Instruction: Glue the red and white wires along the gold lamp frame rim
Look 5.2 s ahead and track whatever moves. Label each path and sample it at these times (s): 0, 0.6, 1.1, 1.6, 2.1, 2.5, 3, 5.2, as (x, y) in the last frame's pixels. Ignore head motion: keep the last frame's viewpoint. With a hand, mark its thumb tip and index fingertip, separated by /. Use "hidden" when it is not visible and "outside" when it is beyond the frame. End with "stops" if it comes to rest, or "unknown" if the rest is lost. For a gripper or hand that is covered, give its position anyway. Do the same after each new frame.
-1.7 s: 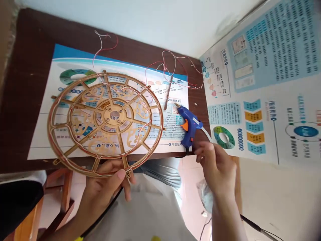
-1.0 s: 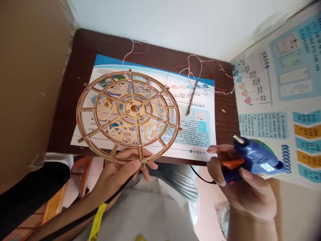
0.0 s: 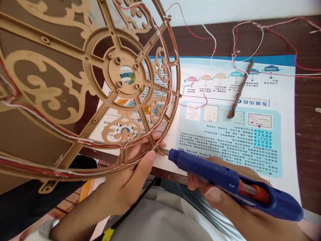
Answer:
round gold lamp frame with red and white wires: (125, 74) (123, 76) (123, 76) (122, 76) (121, 77) (121, 77) (121, 78) (141, 109)
blue hot glue gun: (233, 183) (227, 179) (226, 180) (224, 179) (227, 180) (225, 178) (227, 179) (310, 192)
left hand: (150, 155)/(157, 132) (152, 156)/(161, 130) (153, 155)/(159, 130) (155, 156)/(163, 135) (152, 154)/(161, 134) (152, 154)/(160, 130) (152, 155)/(164, 130) unknown
right hand: (198, 182)/(191, 189) (191, 179)/(189, 186) (191, 180)/(190, 188) (188, 180)/(188, 187) (190, 177)/(190, 187) (191, 178)/(191, 187) (192, 178)/(193, 190) (250, 187)/(240, 199)

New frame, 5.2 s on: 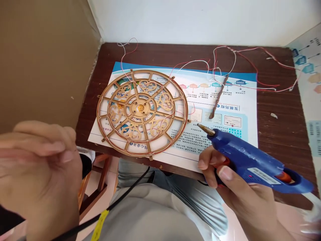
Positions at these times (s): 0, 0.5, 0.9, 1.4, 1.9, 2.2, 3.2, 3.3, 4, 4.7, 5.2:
blue hot glue gun: (251, 163) (249, 161) (243, 157) (235, 160) (235, 159) (234, 157) (229, 182) (228, 176) (225, 153) (225, 150) (224, 149)
right hand: (217, 163)/(213, 176) (213, 162)/(206, 175) (212, 162)/(204, 162) (200, 161)/(193, 155) (202, 155)/(204, 153) (201, 154)/(203, 152) (191, 171)/(200, 168) unknown

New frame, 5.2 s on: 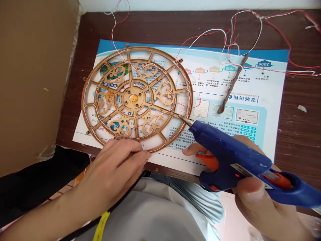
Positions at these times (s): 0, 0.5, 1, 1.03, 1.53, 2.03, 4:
blue hot glue gun: (240, 159) (236, 172) (230, 175) (231, 175) (237, 172) (228, 173) (239, 171)
left hand: (138, 159)/(149, 156) (139, 161)/(149, 154) (139, 161)/(150, 154) (139, 161)/(151, 154) (141, 158)/(154, 153) (140, 161)/(151, 154) (140, 157)/(156, 153)
right hand: (234, 177)/(199, 145) (219, 181)/(198, 166) (205, 176)/(211, 183) (205, 176)/(210, 182) (214, 173)/(198, 167) (197, 172)/(205, 178) (219, 181)/(210, 177)

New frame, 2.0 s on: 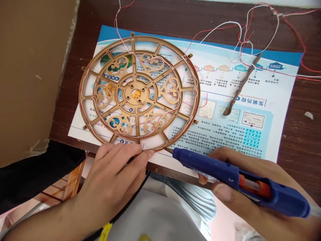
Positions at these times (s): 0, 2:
blue hot glue gun: (235, 179) (246, 178)
right hand: (203, 176)/(207, 181) (228, 188)/(212, 180)

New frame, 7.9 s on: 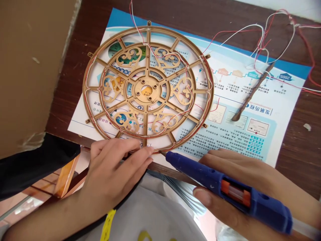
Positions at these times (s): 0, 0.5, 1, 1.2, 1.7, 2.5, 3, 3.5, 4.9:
blue hot glue gun: hidden (217, 187) (215, 187) (214, 187) (214, 186) (217, 188) (213, 186) (228, 187) hidden
left hand: (145, 154)/(152, 150) (145, 154)/(151, 147) (145, 154)/(151, 152) (145, 154)/(151, 154) (140, 153)/(150, 154) (145, 156)/(149, 156) (147, 155)/(149, 155) (148, 154)/(149, 157) (147, 153)/(149, 160)

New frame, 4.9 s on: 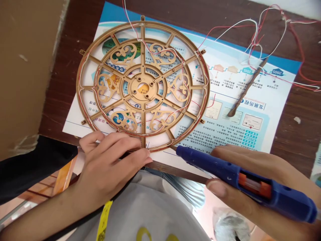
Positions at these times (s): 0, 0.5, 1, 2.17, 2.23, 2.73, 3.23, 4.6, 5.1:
blue hot glue gun: hidden (235, 180) (237, 179) (236, 179) (235, 179) (243, 180) (243, 179) (248, 182) (245, 182)
left hand: (146, 152)/(148, 158) (146, 158)/(158, 152) (143, 155)/(163, 151) (148, 157)/(163, 152) (148, 157)/(163, 151) (144, 154)/(163, 151) (145, 155)/(164, 150) (143, 155)/(163, 150) (144, 155)/(166, 149)

